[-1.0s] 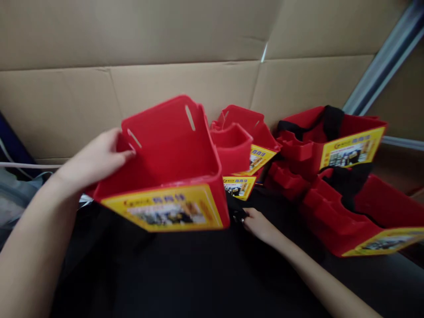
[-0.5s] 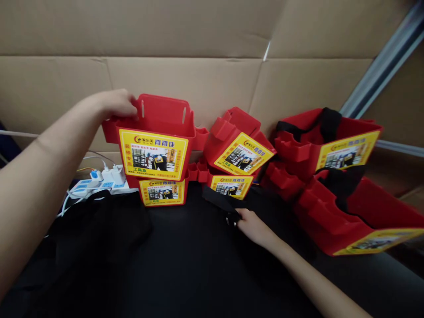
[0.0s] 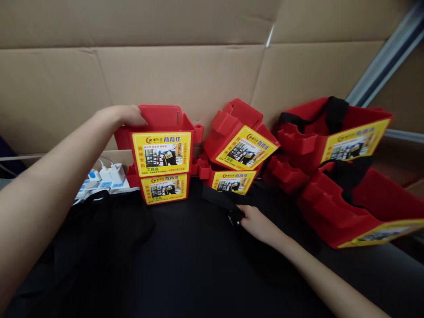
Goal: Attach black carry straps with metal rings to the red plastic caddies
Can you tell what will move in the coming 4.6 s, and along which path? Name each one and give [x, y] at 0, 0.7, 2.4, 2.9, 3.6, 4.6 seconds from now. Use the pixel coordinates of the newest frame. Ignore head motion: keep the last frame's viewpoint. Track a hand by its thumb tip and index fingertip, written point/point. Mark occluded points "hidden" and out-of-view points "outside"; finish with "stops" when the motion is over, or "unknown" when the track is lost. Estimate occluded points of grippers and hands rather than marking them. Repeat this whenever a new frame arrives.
black strap with metal rings: [227, 208] [184, 205] hidden hidden hidden hidden
red plastic caddy with yellow label: [359, 210] [359, 210] [375, 236] [232, 238] [203, 247] [207, 251]
black strap with metal rings: [346, 178] [346, 178] [346, 178] [212, 204] [222, 202] [199, 184]
left hand: [151, 120]/[142, 116] [214, 228]/[207, 202] unknown
right hand: [243, 221]/[231, 220] [182, 198]/[171, 171] [311, 241]/[327, 234] [219, 310]/[210, 263] [212, 181]/[225, 183] [209, 192]/[208, 180]

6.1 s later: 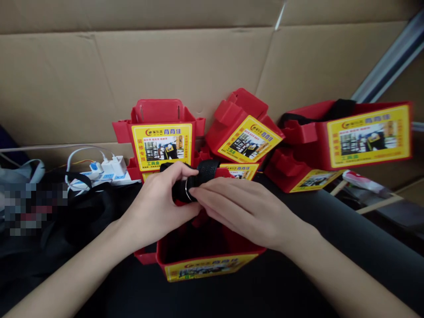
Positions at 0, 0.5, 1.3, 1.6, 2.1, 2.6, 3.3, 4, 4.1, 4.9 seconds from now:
black strap with metal rings: [195, 183] [194, 188] [209, 181] [215, 180] [201, 191] [264, 176] [206, 207] [258, 155] [266, 146] [246, 162]
left hand: [195, 201]/[199, 177] [195, 198]/[197, 187] [198, 200]/[196, 190] [193, 200]/[195, 190] [196, 199]/[198, 189] [190, 195]/[197, 192] [193, 186]/[194, 186] [139, 144]/[148, 134] [138, 151]/[149, 141] [182, 154]/[186, 154]
right hand: [210, 202]/[192, 196] [207, 193]/[191, 189] [236, 166]/[222, 161] [246, 155]/[237, 131] [221, 178]/[207, 175] [335, 99]/[332, 107] [213, 192]/[200, 190] [361, 120]/[336, 161] [406, 109]/[377, 151] [282, 143]/[294, 160]

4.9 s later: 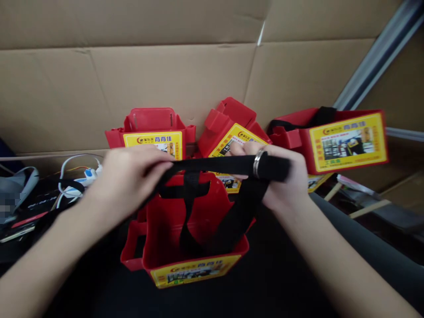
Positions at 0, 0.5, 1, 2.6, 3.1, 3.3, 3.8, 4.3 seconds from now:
red plastic caddy with yellow label: [189, 234] [189, 237] [184, 236] [172, 231] [169, 235] [174, 226] [166, 230] [151, 239]
black strap with metal rings: [229, 168] [197, 197] [163, 215] [229, 207] [201, 187] [203, 184] [207, 179] hidden
left hand: [168, 161]/[173, 161] [160, 184]/[163, 171] [161, 180]/[163, 181] [157, 180]/[153, 180] [158, 181]/[151, 185] [157, 176]/[154, 178] [155, 182]/[151, 185] [154, 190]/[155, 189]
right hand: [258, 150]/[269, 165] [192, 192]/[188, 194] [174, 213]/[176, 218] [241, 217]/[255, 233] [152, 228]/[160, 236] unknown

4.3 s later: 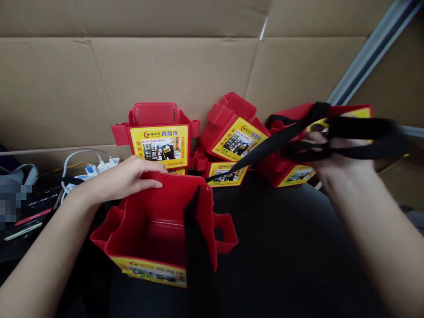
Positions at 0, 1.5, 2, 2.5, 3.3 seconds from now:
red plastic caddy with yellow label: [164, 230] [163, 230] [218, 211] [240, 197] [242, 185]
black strap with metal rings: hidden [190, 228] [239, 249] [356, 298] [95, 217]
left hand: [164, 183]/[164, 182] [161, 182]/[163, 180] [196, 170]/[204, 160] [225, 215]/[230, 210] [79, 196]/[94, 176]

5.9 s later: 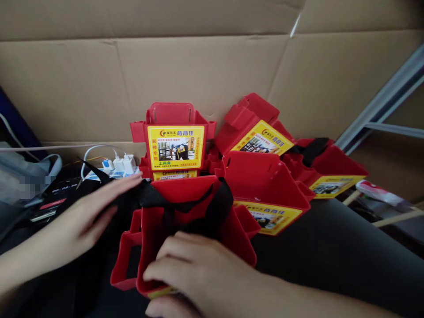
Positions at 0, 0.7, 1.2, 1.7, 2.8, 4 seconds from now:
red plastic caddy with yellow label: [187, 234] [189, 241] [175, 230] [184, 247] [183, 245] [192, 251]
black strap with metal rings: [195, 208] [257, 172] [305, 151] [308, 159] [260, 192] [207, 172]
left hand: [121, 214]/[142, 184] [183, 187]/[216, 170] [185, 178]/[206, 169] [227, 253]/[237, 182] [233, 293]/[247, 269] [212, 175]/[215, 173]
right hand: [152, 288]/[159, 269] [303, 122]/[293, 119] [407, 96]/[374, 79] [297, 127]/[301, 124] [226, 160]/[227, 142] [220, 183]/[225, 181]

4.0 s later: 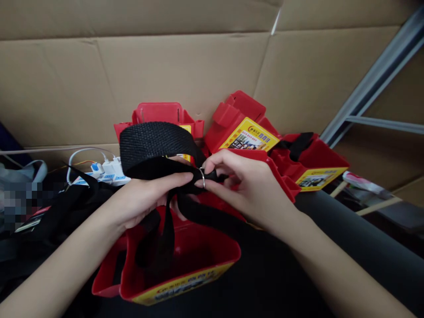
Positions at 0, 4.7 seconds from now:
red plastic caddy with yellow label: [172, 252] [174, 239]
left hand: [194, 174]/[198, 171] [171, 186]/[176, 186]

